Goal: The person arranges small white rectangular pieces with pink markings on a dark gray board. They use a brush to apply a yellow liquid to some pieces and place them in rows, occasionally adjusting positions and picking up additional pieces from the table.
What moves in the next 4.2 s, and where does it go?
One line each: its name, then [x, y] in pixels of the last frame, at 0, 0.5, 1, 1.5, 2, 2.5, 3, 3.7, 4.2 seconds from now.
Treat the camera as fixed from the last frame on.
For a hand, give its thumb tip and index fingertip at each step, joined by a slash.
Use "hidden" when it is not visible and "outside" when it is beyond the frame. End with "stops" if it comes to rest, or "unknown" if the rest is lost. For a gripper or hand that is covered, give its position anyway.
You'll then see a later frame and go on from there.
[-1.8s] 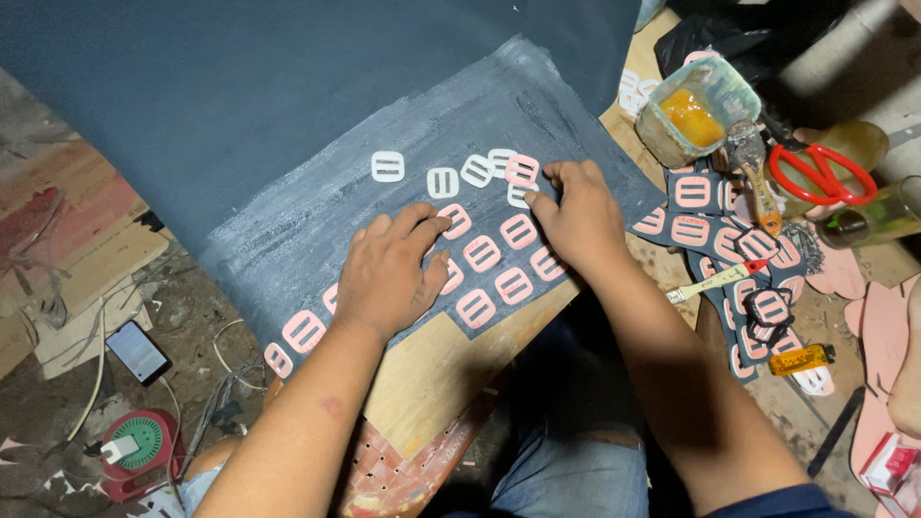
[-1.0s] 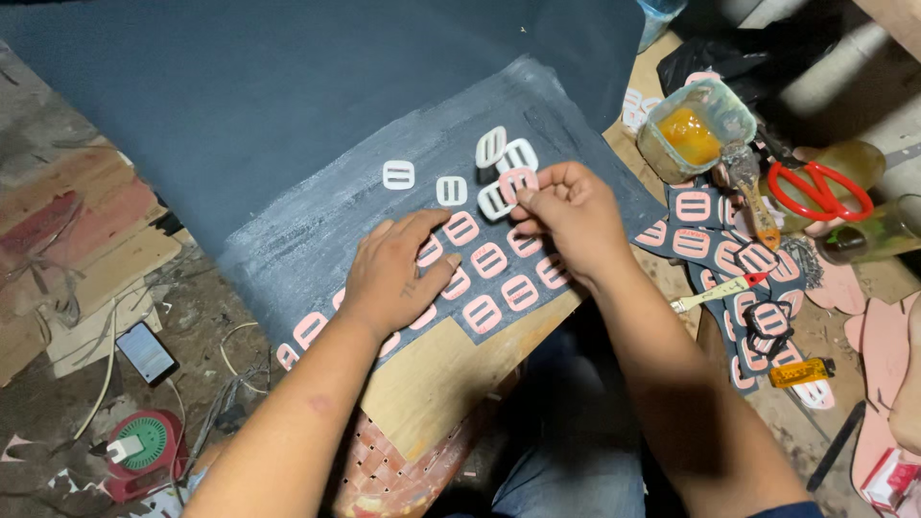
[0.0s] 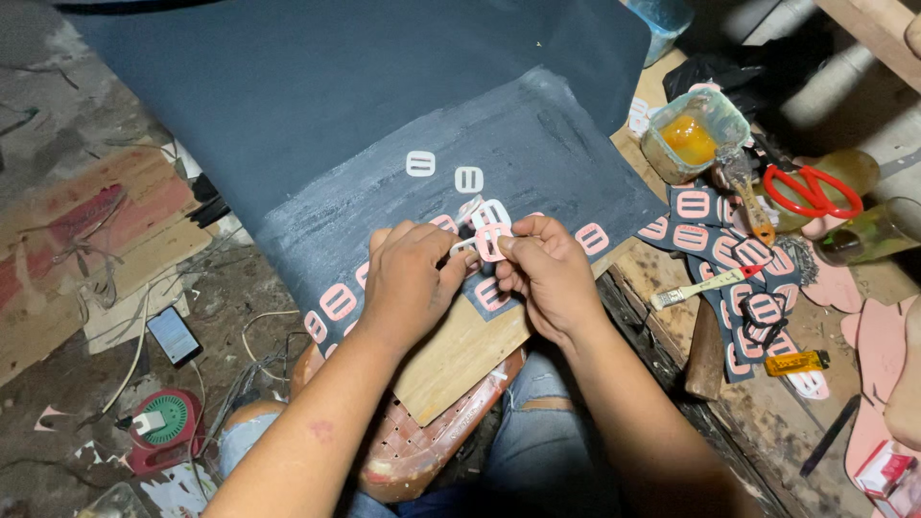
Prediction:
pink and white slotted buckle piece: [466, 250] [457, 306] [459, 352] [462, 362] [451, 378] [435, 350] [468, 342] [623, 213] [618, 220]
pink and white slotted buckle piece: [494, 242] [485, 290] [469, 336] [490, 341] [488, 323] [464, 359] stops
small bunch of pink and white buckle pieces: [484, 216] [461, 266] [454, 334] [456, 341] [456, 328] hidden hidden [456, 362] [456, 362]
left hand: [469, 258]/[457, 257] [471, 322]/[478, 301] [471, 371]/[485, 359] [471, 386]/[485, 358] [457, 403]/[470, 356] [438, 368]/[435, 338] [444, 357]/[456, 342] [408, 328]/[411, 303] [402, 326]/[403, 305]
right hand: [508, 241]/[515, 231] [511, 290]/[503, 278] [496, 369]/[485, 347] [502, 351]/[495, 338] [506, 302]/[500, 294] [466, 328]/[468, 309] [488, 330]/[471, 330] [640, 210]/[651, 200] [634, 216]/[650, 206]

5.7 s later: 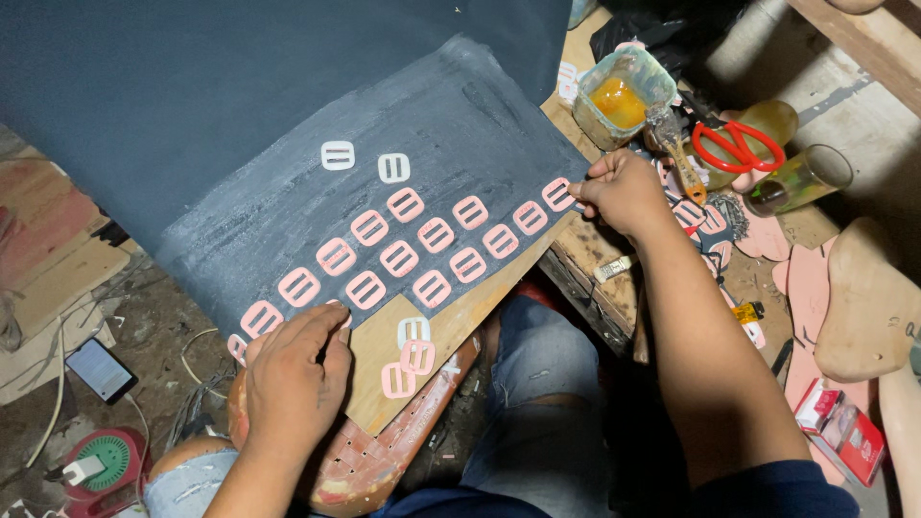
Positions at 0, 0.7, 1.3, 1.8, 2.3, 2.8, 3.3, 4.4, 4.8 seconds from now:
pink and white slotted buckle piece: [417, 357] [417, 357] [417, 357] [417, 357] [417, 357] [431, 348] [432, 351] [434, 338] [519, 193]
small bunch of pink and white buckle pieces: [403, 366] [403, 366] [403, 366] [403, 366] [403, 366] [403, 366] [399, 373] [402, 343] [424, 345]
dark gray strip with pink buckle pieces: hidden hidden [601, 199] [602, 225] [625, 225] stops
left hand: [340, 335]/[339, 314] [341, 334]/[341, 314] [342, 335]/[341, 314] [344, 344]/[342, 320] [347, 356]/[343, 324] [266, 348]/[240, 345] [403, 373]/[386, 337] [415, 369]/[421, 361] [415, 318]/[426, 287]
right hand: [575, 188]/[593, 176] [573, 188]/[593, 177] [595, 203]/[611, 188] [596, 250]/[594, 221] [537, 290]/[539, 269] [429, 371]/[432, 335] [430, 378]/[429, 337] [456, 330]/[430, 323] [527, 192]/[522, 186]

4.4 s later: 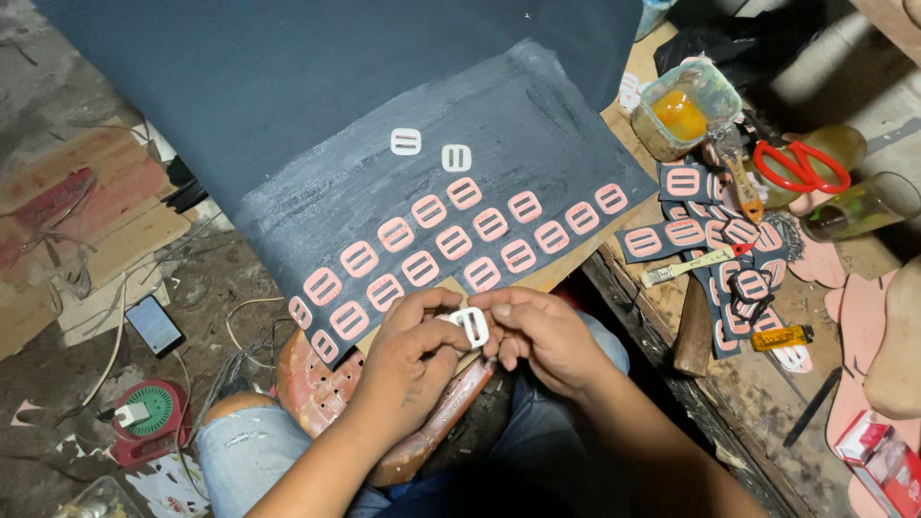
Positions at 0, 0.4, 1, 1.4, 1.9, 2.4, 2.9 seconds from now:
pink and white slotted buckle piece: [472, 327] [570, 195] [542, 221] [559, 192] [546, 198] stops
small bunch of pink and white buckle pieces: [449, 322] [471, 326] [471, 326] [471, 326] [471, 326] [471, 326] hidden
left hand: [456, 350]/[463, 343] [461, 302]/[475, 274] [526, 231]/[531, 211] [514, 222]/[524, 206] [509, 228]/[519, 210] [508, 228]/[520, 211] [537, 226]/[543, 199]
right hand: [497, 319]/[471, 311] [578, 195]/[573, 189] [560, 223]/[560, 209] [574, 190]/[578, 188] [562, 195]/[574, 193] stops

